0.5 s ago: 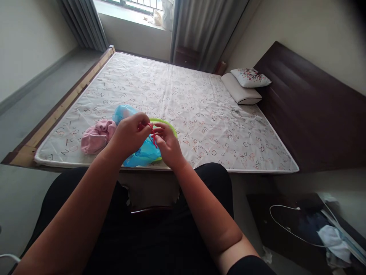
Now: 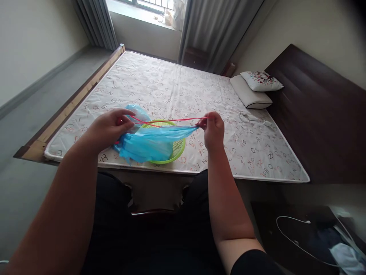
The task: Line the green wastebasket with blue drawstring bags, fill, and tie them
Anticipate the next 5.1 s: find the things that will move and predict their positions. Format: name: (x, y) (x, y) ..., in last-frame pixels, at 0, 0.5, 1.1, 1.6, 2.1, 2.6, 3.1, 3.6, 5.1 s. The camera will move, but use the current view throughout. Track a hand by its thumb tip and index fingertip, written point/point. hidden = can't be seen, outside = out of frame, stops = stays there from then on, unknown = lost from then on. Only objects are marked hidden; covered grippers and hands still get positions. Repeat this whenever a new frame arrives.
blue plastic bag with red drawstring: (152, 143) (162, 136) (158, 136) (163, 142) (156, 147) (155, 145) (161, 145) (164, 145) (166, 141)
left hand: (136, 126)/(136, 117) (118, 110)/(112, 122) (99, 97)/(98, 93) (145, 110)/(144, 98) (139, 108)/(140, 93) (121, 104)/(122, 88) (161, 128)/(164, 122) (165, 137)/(164, 140) (175, 150)/(168, 153)
right hand: (209, 110)/(205, 120) (215, 113)/(214, 117) (217, 111)/(212, 106) (177, 121)/(176, 122) (147, 143)/(147, 145) (165, 146)/(165, 145) (177, 118)/(174, 111) (195, 109)/(192, 102) (220, 109)/(219, 100)

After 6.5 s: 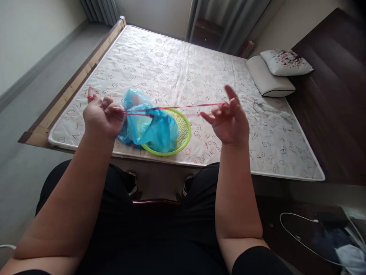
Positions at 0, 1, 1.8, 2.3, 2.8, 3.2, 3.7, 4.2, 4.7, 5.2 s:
blue plastic bag with red drawstring: (156, 128) (168, 146) (169, 140) (167, 138) (174, 137) (174, 139) (174, 142) (171, 142) (173, 137) (171, 141)
right hand: (225, 101)/(220, 92) (164, 121)/(168, 123) (187, 103)/(194, 97) (173, 110)/(173, 96) (202, 96)/(201, 93) (195, 113)/(195, 97) (173, 129)/(174, 130) (171, 124)/(179, 131) (180, 117)/(179, 121) (172, 128)/(170, 126)

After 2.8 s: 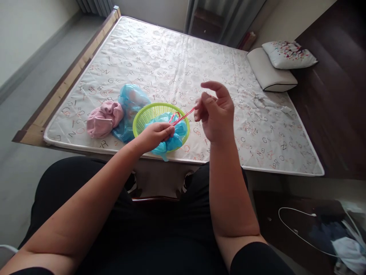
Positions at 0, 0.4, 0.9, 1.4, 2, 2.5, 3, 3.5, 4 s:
blue plastic bag with red drawstring: (170, 134) (171, 137) (171, 139) (168, 139) (170, 134) (168, 138) (165, 139) (165, 134) (158, 126)
left hand: (180, 129)/(171, 138) (174, 126)/(164, 134) (175, 119)/(169, 129) (173, 117)/(166, 118) (174, 124)/(170, 122) (168, 125)/(167, 124) (164, 122)/(166, 124) (162, 112)/(163, 117) (137, 105)/(130, 117)
right hand: (199, 90)/(199, 87) (192, 109)/(193, 92) (170, 126)/(171, 127) (167, 120)/(176, 128) (177, 113)/(176, 117) (168, 125)/(167, 123) (159, 126)/(157, 121) (179, 106)/(181, 112) (200, 94)/(191, 103)

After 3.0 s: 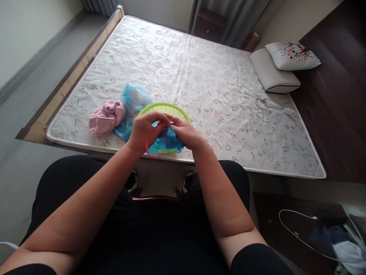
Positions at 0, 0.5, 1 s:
blue plastic bag with red drawstring: (167, 139) (167, 134) (161, 126)
left hand: (167, 122)/(169, 124) (165, 112)/(166, 116) (140, 104)/(133, 116)
right hand: (162, 125)/(160, 121) (182, 106)/(184, 112) (203, 94)/(194, 103)

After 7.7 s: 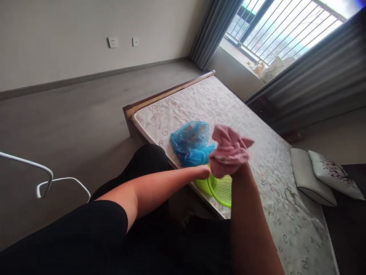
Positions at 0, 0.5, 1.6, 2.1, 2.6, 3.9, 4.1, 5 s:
blue plastic bag with red drawstring: (200, 154) (200, 154) (242, 165) (261, 172) (266, 169) (270, 175) (268, 174) (266, 173)
green mesh wastebasket: hidden (226, 179) (251, 183) stops

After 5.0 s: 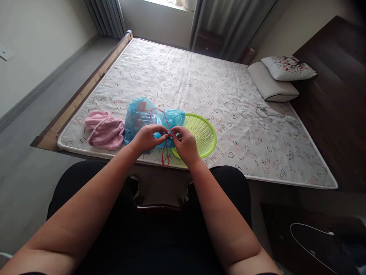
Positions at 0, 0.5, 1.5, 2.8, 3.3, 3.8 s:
blue plastic bag with red drawstring: (171, 124) (172, 123) (169, 124) (164, 130) (161, 130) (152, 132)
left hand: (166, 136)/(168, 135) (169, 135)/(170, 136) (169, 135)/(169, 135) (155, 124)/(156, 125) (147, 117)/(146, 117) (110, 99)/(127, 111)
right hand: (171, 134)/(169, 132) (171, 133)/(170, 131) (175, 134)/(172, 131) (169, 135)/(168, 136) (167, 142)/(165, 145) (165, 150)/(165, 156)

